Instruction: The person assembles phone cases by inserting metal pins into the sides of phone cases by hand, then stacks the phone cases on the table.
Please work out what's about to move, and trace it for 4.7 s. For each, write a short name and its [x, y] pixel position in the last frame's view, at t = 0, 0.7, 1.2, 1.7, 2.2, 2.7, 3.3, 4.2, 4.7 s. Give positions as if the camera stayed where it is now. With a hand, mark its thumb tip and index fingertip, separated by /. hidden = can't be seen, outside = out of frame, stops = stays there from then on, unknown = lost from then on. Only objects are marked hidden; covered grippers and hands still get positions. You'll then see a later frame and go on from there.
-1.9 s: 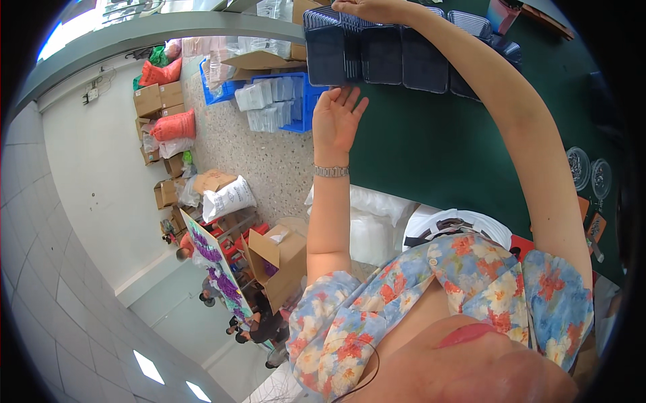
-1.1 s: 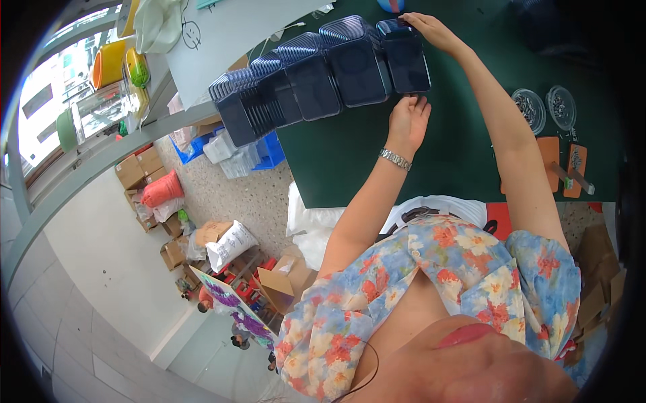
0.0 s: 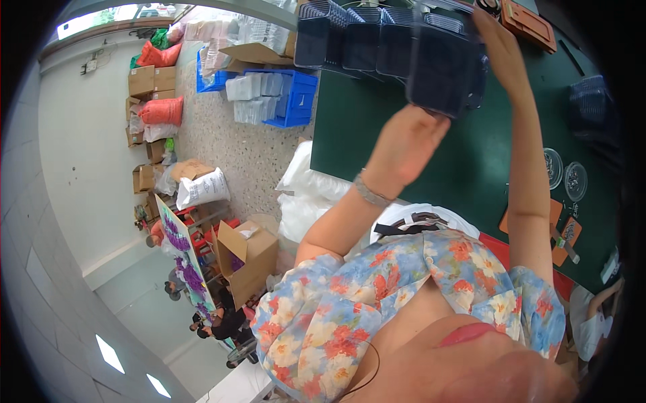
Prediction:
stack of dark phone cases: [441, 65] [348, 36] [344, 44] [353, 32] stops
stack of dark phone cases: [477, 83] [477, 83] [477, 83] [477, 83] [475, 79] [498, 115] [399, 34] [385, 44] [383, 45]
left hand: [425, 121]/[432, 105] [332, 75]/[352, 70] [330, 84]/[349, 78] [407, 135]/[417, 134] [453, 120]/[454, 116] [468, 164]/[474, 142] [388, 84]/[394, 72] [386, 92]/[393, 87] [388, 85]/[395, 85]
right hand: [470, 16]/[462, 10] [367, 13]/[362, 3] [360, 10]/[364, 13] [494, 48]/[489, 46] [469, 63]/[465, 60] [523, 103]/[514, 95] [402, 8]/outside [393, 15]/[392, 11] [393, 11]/[390, 6]

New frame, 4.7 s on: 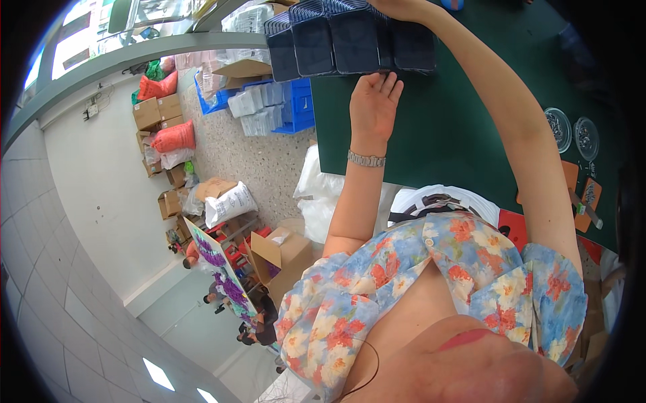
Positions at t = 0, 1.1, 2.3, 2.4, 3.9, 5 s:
stack of dark phone cases: [355, 39] [357, 14] [357, 14] [357, 14] [357, 14] hidden
left hand: [373, 76]/[380, 75] [403, 143]/[395, 165] [431, 177]/[423, 192] [435, 177]/[425, 191] [447, 178]/[440, 175] [475, 153]/[461, 133]
right hand: outside [497, 204]/[492, 211] [459, 266]/[455, 269] [454, 270]/[449, 273] [498, 287]/[490, 275] unknown

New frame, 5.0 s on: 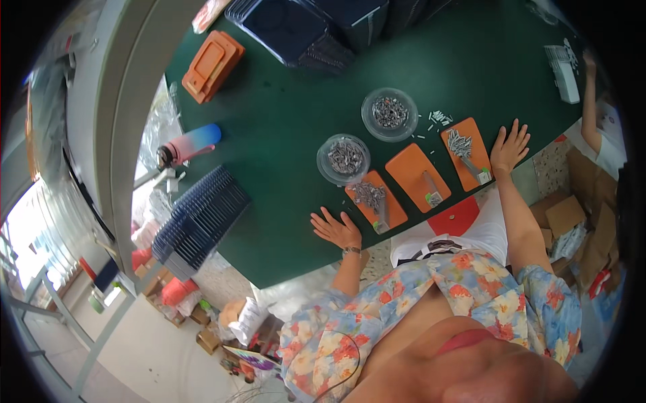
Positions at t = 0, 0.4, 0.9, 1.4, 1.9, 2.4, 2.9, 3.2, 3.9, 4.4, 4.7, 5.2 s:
red plastic stool: [454, 218] [454, 218] [454, 218] [444, 202] [434, 188] [424, 175] [430, 171] [438, 177] hidden hidden hidden hidden
left hand: [341, 214]/[320, 210] [333, 216]/[314, 216] [344, 223]/[327, 222] [338, 223]/[321, 222] [335, 220]/[318, 218] [321, 218]/[307, 214] [319, 213]/[304, 209] [325, 218]/[308, 214] [340, 224]/[322, 219] stops

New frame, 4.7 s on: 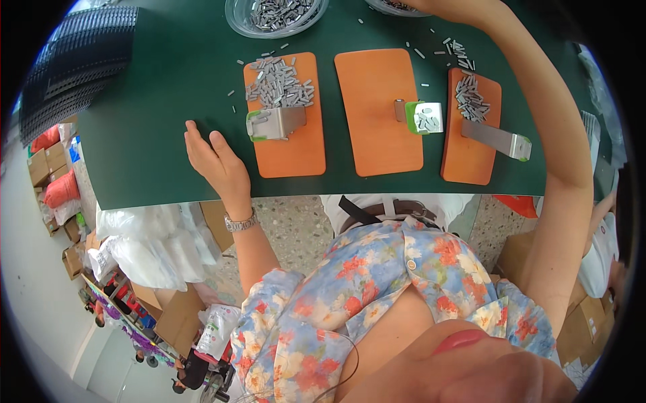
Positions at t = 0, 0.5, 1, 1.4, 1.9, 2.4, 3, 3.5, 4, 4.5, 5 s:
pinch of small metal pins: hidden hidden outside [422, 103] [424, 121] stops
right hand: outside outside outside [458, 112]/[428, 91] [456, 120]/[424, 99] [543, 46]/[531, 54] [504, 46]/[499, 65] [503, 48]/[499, 67] [501, 44]/[496, 63] [490, 41]/[483, 50] [446, 73]/[446, 65]

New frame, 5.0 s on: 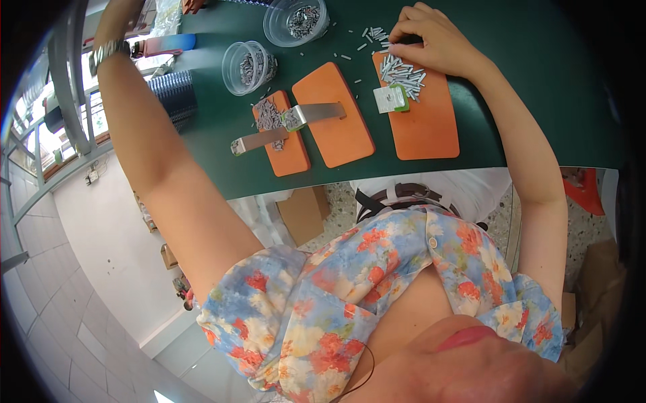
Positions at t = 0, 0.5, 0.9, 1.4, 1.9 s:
single translucent phone case: [245, 38] [287, 162] [427, 136] [406, 149] [406, 150]
single metal pin: hidden hidden [514, 58] [455, 81] [431, 83]
left hand: outside [290, 247]/[265, 122] [414, 203]/[402, 115] [384, 213]/[381, 126] [383, 218]/[383, 130]
right hand: [395, 50]/[400, 43] [390, 37]/[393, 40] [530, 45]/[509, 49] [472, 74]/[453, 72] [431, 70]/[433, 79]

